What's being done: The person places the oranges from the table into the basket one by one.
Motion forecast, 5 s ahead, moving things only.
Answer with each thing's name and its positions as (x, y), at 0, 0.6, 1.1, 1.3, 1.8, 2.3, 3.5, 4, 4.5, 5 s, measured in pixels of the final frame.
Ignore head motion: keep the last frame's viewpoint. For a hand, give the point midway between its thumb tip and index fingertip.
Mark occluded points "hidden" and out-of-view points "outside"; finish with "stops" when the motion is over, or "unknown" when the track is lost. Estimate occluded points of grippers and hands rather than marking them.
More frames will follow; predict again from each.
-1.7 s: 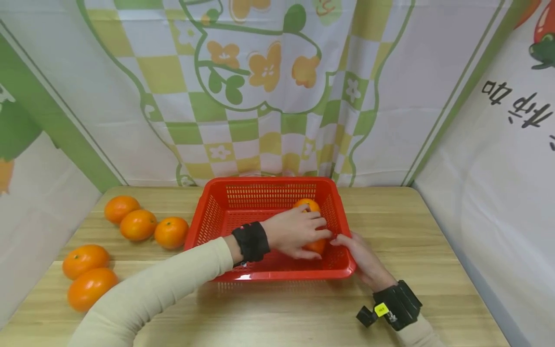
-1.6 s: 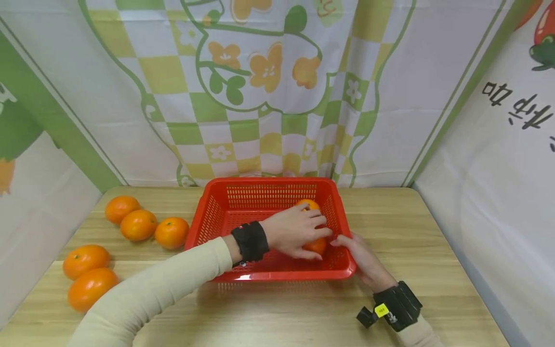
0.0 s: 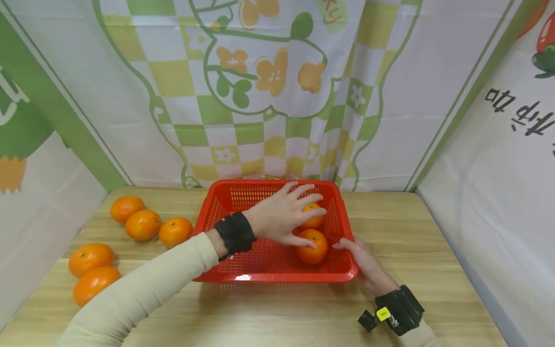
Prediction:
left hand: (311, 227) (303, 213) (287, 200) (280, 197) (260, 187) (238, 185) (196, 190) (190, 196) (185, 211) (186, 221)

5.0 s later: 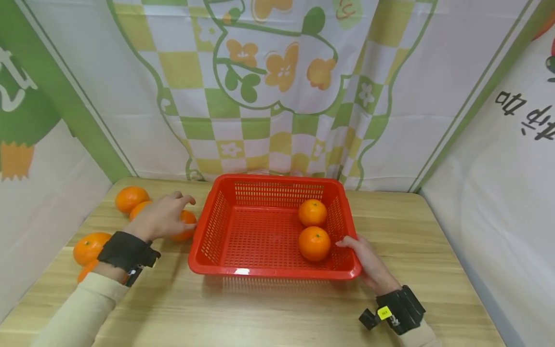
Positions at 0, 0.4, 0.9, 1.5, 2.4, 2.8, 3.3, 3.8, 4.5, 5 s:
left hand: (190, 214) (191, 218) (194, 223) (193, 224) (191, 224) (192, 224) (192, 225) (193, 226) (192, 222) (190, 217)

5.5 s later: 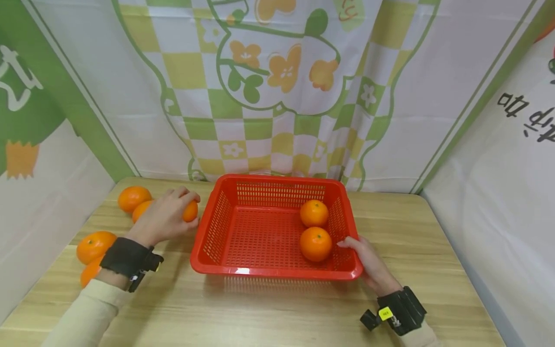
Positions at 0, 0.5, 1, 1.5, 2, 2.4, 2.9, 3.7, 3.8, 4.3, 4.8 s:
orange: (182, 209) (182, 203) (186, 199) (199, 197) (207, 195) (218, 194) (231, 195) (252, 201) (253, 202) (261, 204) (268, 204)
left hand: (194, 210) (193, 203) (197, 199) (210, 195) (217, 195) (227, 196) (241, 197) (260, 205) (261, 206) (268, 208) (274, 209)

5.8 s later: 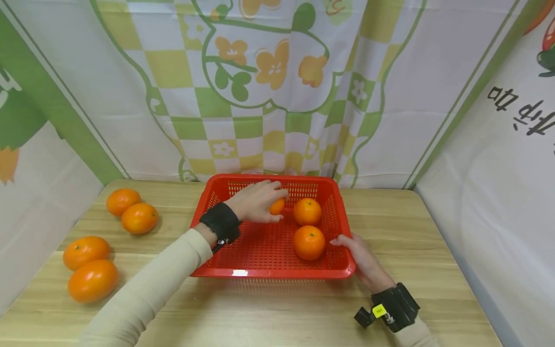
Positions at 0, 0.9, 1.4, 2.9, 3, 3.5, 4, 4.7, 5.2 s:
left hand: (278, 208) (282, 211) (284, 213) (288, 211) (287, 212) (282, 209) (275, 208) (260, 204) (243, 194)

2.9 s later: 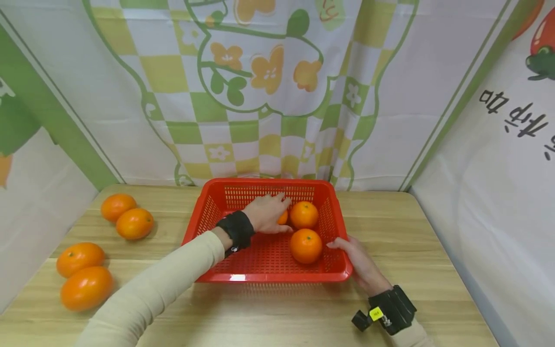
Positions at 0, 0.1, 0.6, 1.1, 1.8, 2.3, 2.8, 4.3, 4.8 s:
left hand: (284, 215) (284, 215) (279, 212) (271, 212) (256, 207) (240, 197) (221, 191) (172, 202) (149, 212)

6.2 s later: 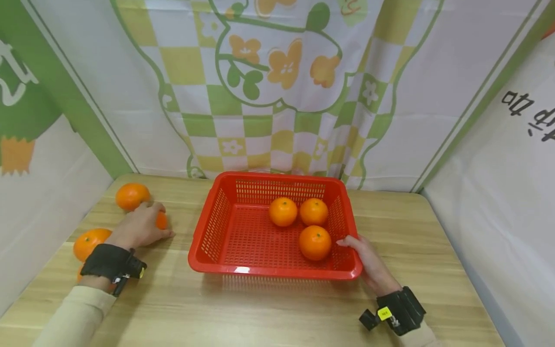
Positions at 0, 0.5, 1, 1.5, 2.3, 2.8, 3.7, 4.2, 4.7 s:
orange: (152, 219) (152, 218) (152, 218) (155, 217) (162, 212) (172, 209) (181, 205) (194, 203) (208, 202)
left hand: (165, 221) (164, 220) (163, 219) (165, 217) (173, 212) (184, 210) (191, 206) (203, 204) (219, 205)

